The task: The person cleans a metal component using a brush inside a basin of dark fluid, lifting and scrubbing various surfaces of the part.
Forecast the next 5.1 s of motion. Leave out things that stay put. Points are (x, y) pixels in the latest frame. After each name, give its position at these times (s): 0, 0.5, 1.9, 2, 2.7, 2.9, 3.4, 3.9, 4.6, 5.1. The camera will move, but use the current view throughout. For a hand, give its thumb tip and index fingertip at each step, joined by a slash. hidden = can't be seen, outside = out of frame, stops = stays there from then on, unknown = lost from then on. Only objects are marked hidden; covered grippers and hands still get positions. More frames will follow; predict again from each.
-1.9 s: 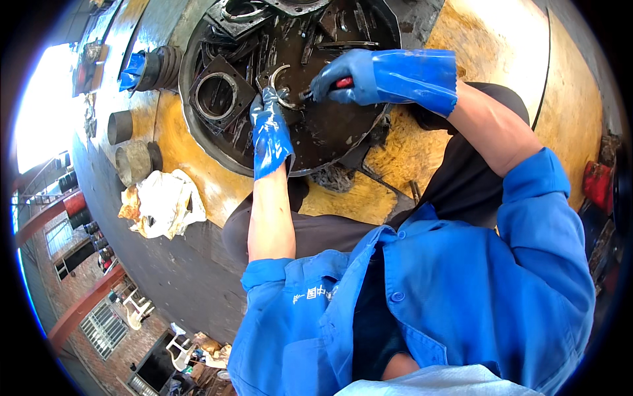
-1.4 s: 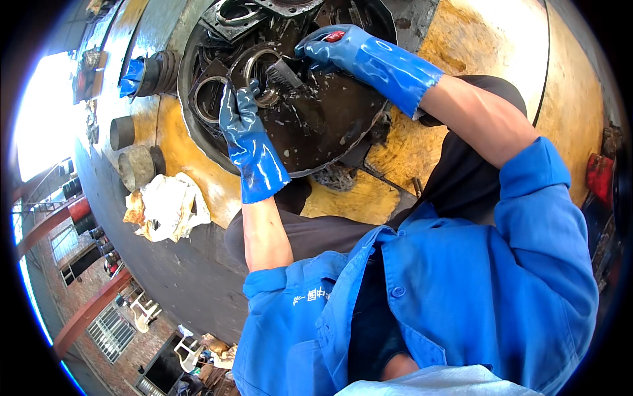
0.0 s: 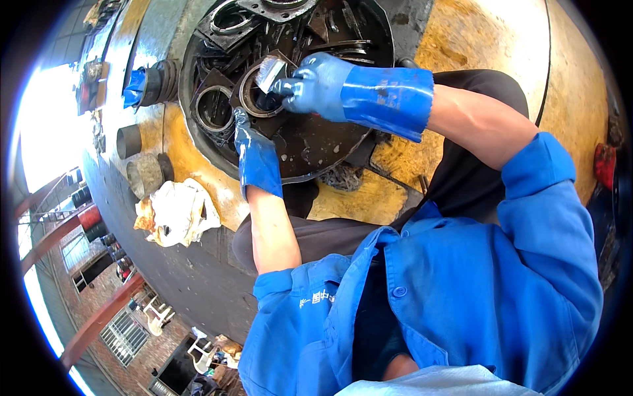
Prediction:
square metal flange with ring collar: (264, 87) (269, 83) (278, 86) (277, 87) (271, 87) (270, 88) (269, 93) (287, 100) (277, 103) (258, 105)
flat brush with red-tipped handle: (283, 81) (266, 99) (280, 66) (279, 68) (286, 86) (299, 67) (317, 48) (306, 61) (293, 77) (278, 79)
left hand: (268, 124)/(256, 113) (262, 129)/(265, 111) (257, 96)/(264, 89) (255, 97)/(262, 91) (251, 100)/(255, 97) (249, 103)/(252, 101) (256, 127)/(260, 124) (268, 116)/(282, 112) (274, 126)/(269, 125) (252, 119)/(255, 114)
right hand: (311, 100)/(292, 100) (285, 109)/(267, 105) (286, 44)/(278, 48) (284, 43)/(275, 47) (293, 90)/(288, 86) (299, 67)/(294, 63) (309, 37)/(314, 37) (300, 48)/(308, 58) (306, 71)/(292, 61) (276, 63)/(285, 73)

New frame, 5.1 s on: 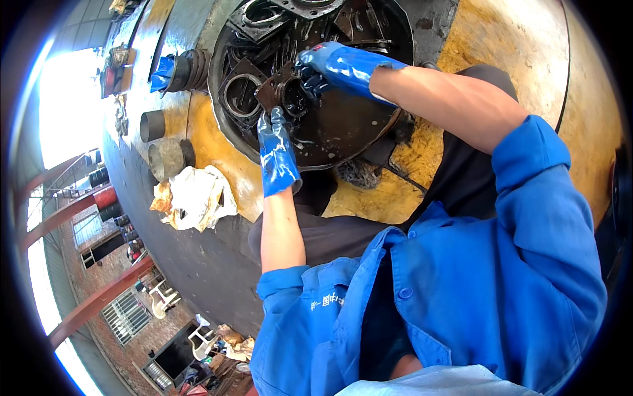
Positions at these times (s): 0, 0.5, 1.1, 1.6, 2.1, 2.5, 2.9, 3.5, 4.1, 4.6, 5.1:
square metal flange with ring collar: (285, 95) (287, 95) (285, 93) (290, 95) (286, 93) (290, 93) (290, 93) (292, 92) (294, 83) (279, 94) (267, 91)
flat brush with red-tipped handle: (306, 71) (299, 48) (284, 123) (322, 121) (301, 80) (311, 89) (291, 66) (310, 108) (295, 51) (309, 40) (289, 32)
left hand: (279, 107)/(281, 104) (260, 105)/(269, 101) (249, 108)/(275, 102) (258, 106)/(271, 98) (274, 110)/(271, 96) (273, 101)/(280, 91) (259, 99)/(280, 94) (263, 95)/(285, 93) (292, 95)/(298, 93) (256, 106)/(266, 100) (244, 115)/(262, 101)
right hand: (305, 56)/(312, 66) (296, 31)/(295, 35) (301, 140)/(287, 135) (342, 135)/(333, 134) (314, 83)/(305, 78) (325, 90)/(313, 81) (299, 52)/(296, 53) (325, 111)/(317, 108) (304, 21)/(297, 29) (321, 15)/(314, 20) (308, 7)/(301, 11)

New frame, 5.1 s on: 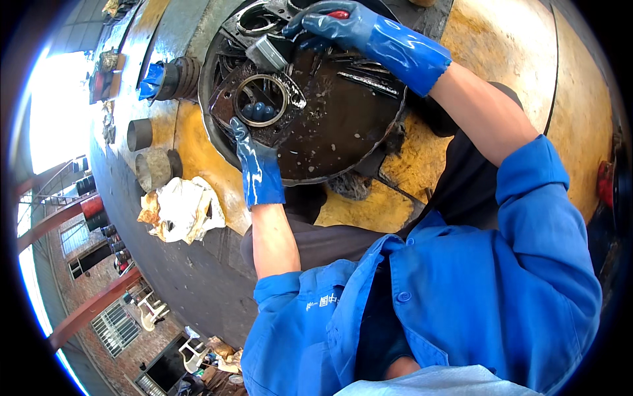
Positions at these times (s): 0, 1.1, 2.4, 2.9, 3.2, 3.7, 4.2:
square metal flange with ring collar: (259, 102) (261, 92) (282, 102) (280, 101) (288, 96) (287, 92) (284, 90)
flat brush with red-tipped handle: (288, 42) (300, 105) (327, 67) (320, 50) (331, 47) (308, 52) (293, 112)
left hand: (236, 126)/(254, 111) (245, 125)/(265, 110) (263, 116)/(267, 112) (268, 115)/(272, 108) (288, 115)/(286, 107) (283, 111)/(277, 100) (271, 114)/(259, 93)
right hand: (309, 17)/(300, 21) (325, 103)/(308, 100) (339, 67)/(329, 62) (333, 45)/(321, 40) (340, 25)/(337, 23) (317, 30)/(313, 37) (308, 126)/(299, 116)

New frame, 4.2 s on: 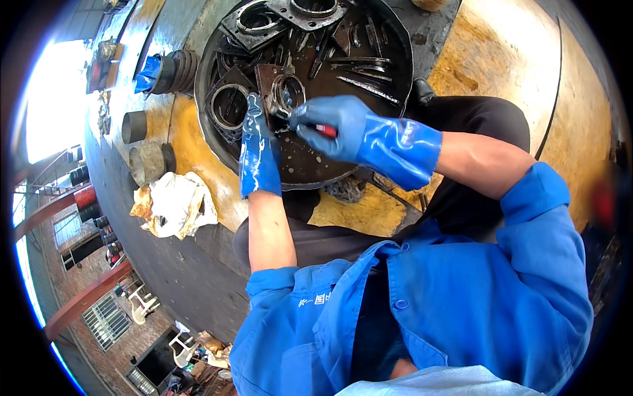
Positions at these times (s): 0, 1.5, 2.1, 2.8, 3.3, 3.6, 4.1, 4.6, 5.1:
square metal flange with ring collar: (282, 93) (273, 89) (269, 101) (281, 96) (265, 96) (269, 95) (266, 96) (260, 96) (256, 98)
flat brush with red-tipped handle: (291, 119) (317, 48) (321, 102) (298, 128) (320, 62) (317, 67) (312, 72) (298, 61) (289, 86)
left hand: (268, 117)/(257, 95) (244, 108)/(261, 100) (239, 116)/(259, 107) (250, 106)/(275, 99) (249, 116)/(273, 110) (260, 113)/(281, 108) (258, 110)/(272, 107) (253, 111)/(265, 104) (272, 113)/(292, 104)
right hand: (305, 133)/(296, 122) (324, 38)/(319, 40) (326, 99)/(321, 97) (318, 140)/(306, 135) (330, 54)/(323, 51) (332, 46)/(319, 51) (325, 53)/(316, 55) (316, 40)/(304, 43) (305, 55)/(293, 68)

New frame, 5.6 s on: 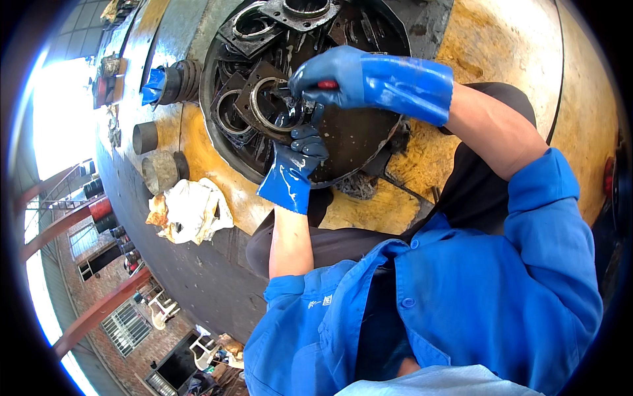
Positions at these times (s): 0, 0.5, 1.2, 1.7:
flat brush with red-tipped handle: (294, 92) (289, 50) (290, 90) (307, 106)
left hand: (286, 120)/(312, 111) (287, 123)/(322, 112) (280, 117)/(316, 107) (271, 119)/(288, 117)
right hand: (312, 96)/(297, 90) (301, 50)/(294, 40) (304, 67)/(303, 68) (305, 90)/(306, 90)

